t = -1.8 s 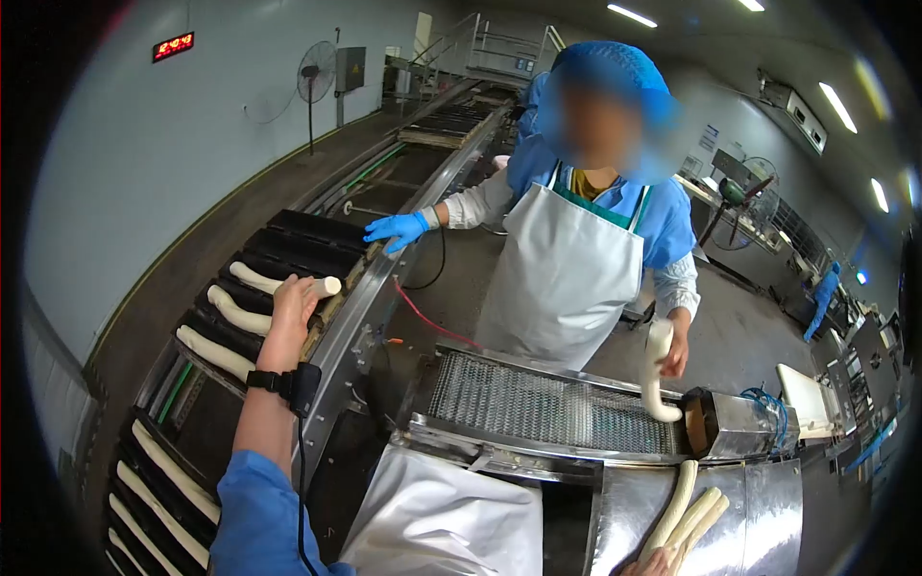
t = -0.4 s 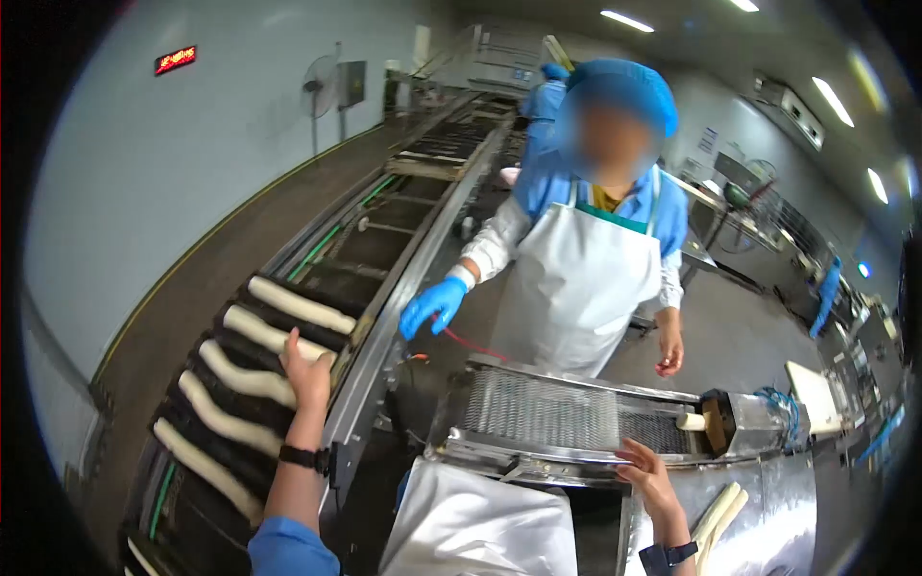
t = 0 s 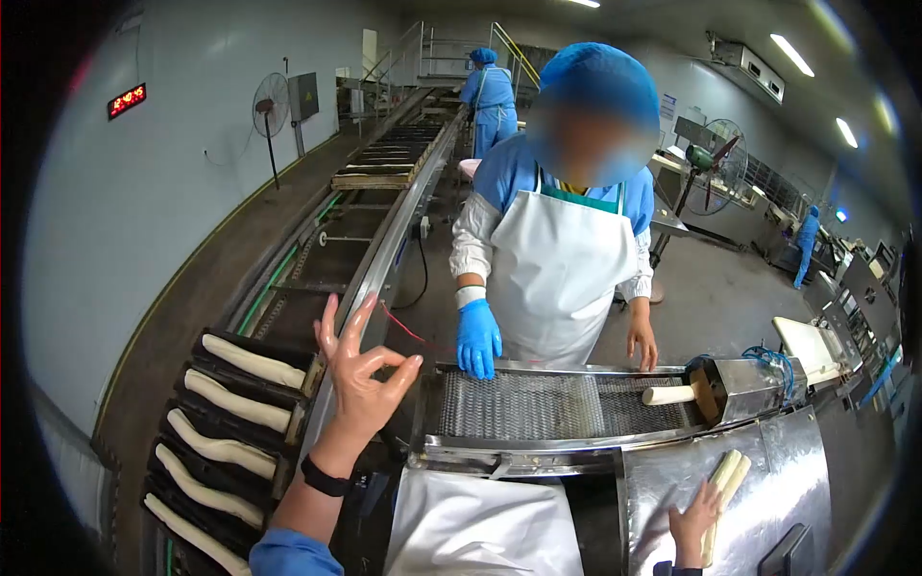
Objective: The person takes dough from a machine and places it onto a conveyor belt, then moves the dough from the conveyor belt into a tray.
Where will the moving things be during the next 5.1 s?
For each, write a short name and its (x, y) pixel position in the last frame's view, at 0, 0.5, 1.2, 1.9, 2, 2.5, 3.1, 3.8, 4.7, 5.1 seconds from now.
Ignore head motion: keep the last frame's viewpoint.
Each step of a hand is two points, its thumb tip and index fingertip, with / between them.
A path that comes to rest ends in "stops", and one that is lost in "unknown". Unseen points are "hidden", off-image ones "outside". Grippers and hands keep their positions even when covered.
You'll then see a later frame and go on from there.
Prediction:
long pale dough log: hidden hidden hidden (691, 372) (691, 372) (691, 372) (669, 376) hidden (702, 481) (700, 487)
left hand: (409, 363)/(400, 365) (401, 403)/(403, 385) (358, 414)/(359, 393) stops
right hand: (672, 512)/(707, 479) (688, 529)/(722, 505) (655, 470)/(685, 463) (654, 441)/(681, 431) (650, 436)/(676, 425) (645, 419)/(663, 394) (612, 406)/(611, 394) unknown

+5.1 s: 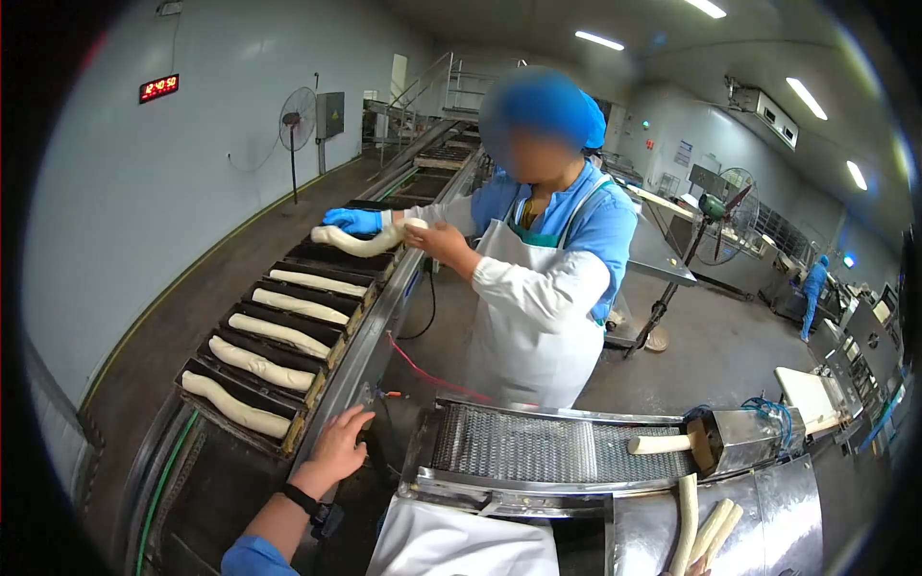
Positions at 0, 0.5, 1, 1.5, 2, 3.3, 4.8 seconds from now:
long pale dough log: (687, 524) (687, 524) (685, 528) (676, 525) (618, 493) (268, 334) (197, 373)
long pale dough log: (709, 531) (709, 531) (709, 531) (698, 538) (654, 480) (264, 326) (230, 371)
left hand: (363, 446)/(368, 415) (345, 452)/(354, 431) (343, 452)/(349, 431) (343, 445)/(346, 424) (342, 443)/(345, 421) (312, 349)/(307, 326) (251, 380)/(217, 356)
right hand: outside/(705, 560) outside outside/(690, 572) outside/(678, 562) (661, 485)/(657, 471) (671, 547)/(678, 563) (406, 369)/(391, 341)

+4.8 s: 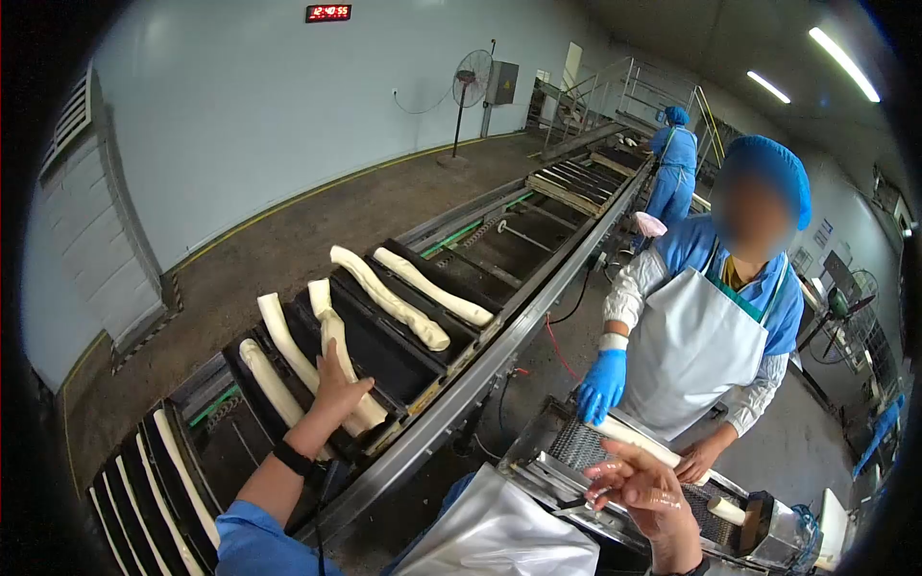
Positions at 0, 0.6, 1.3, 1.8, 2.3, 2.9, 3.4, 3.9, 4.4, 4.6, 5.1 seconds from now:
long pale dough log: (295, 354) (282, 388) (236, 361) hidden hidden hidden hidden hidden hidden hidden hidden
long pale dough log: (340, 360) (335, 369) (278, 369) hidden hidden hidden hidden hidden hidden hidden hidden
long pale dough log: (637, 442) (637, 442) (637, 442) (637, 442) outside (730, 561) outside outside (743, 560) stops
left hand: (366, 382)/(328, 339) (298, 368)/(267, 361) (303, 400)/(285, 380) unknown
right hand: (629, 500)/(606, 443) (627, 491)/(621, 473) (616, 483)/(607, 476) unknown

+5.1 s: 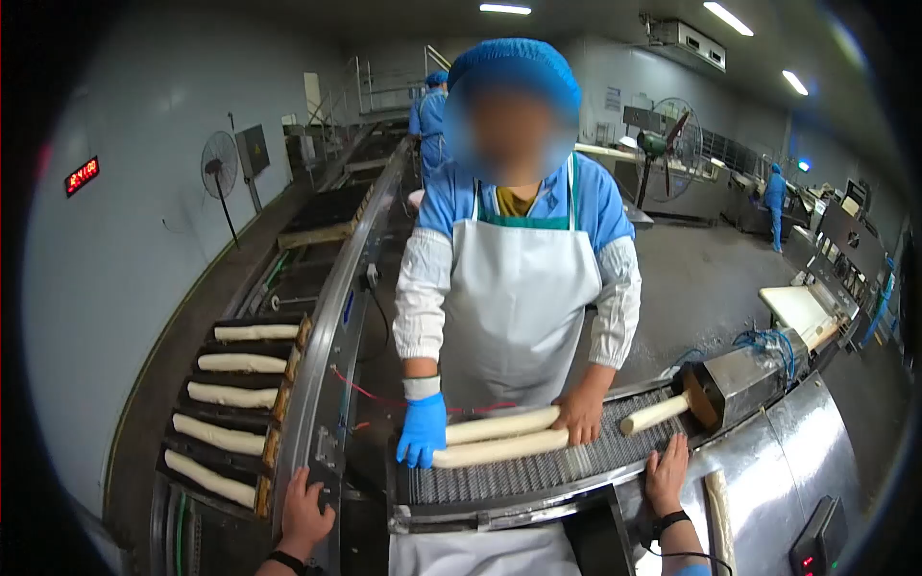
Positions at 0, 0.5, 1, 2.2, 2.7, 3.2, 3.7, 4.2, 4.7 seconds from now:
long pale dough log: (720, 524) (720, 524) (720, 524) (720, 524) (720, 524) (720, 524) (700, 526) stops
long pale dough log: (655, 413) (635, 420) (607, 434) (699, 496) (701, 497) (693, 523) (688, 516) stops
left hand: (322, 505)/(316, 485) (328, 510)/(321, 489) (318, 505)/(312, 484) (318, 506)/(314, 489) (314, 505)/(311, 487) (305, 502)/(304, 484) (303, 502)/(302, 484) unknown
right hand: (654, 455)/(674, 435) (628, 441)/(623, 416) (562, 445)/(562, 440) (688, 541)/(718, 508) (700, 544)/(718, 528) outside/(709, 568) outside/(695, 557) unknown

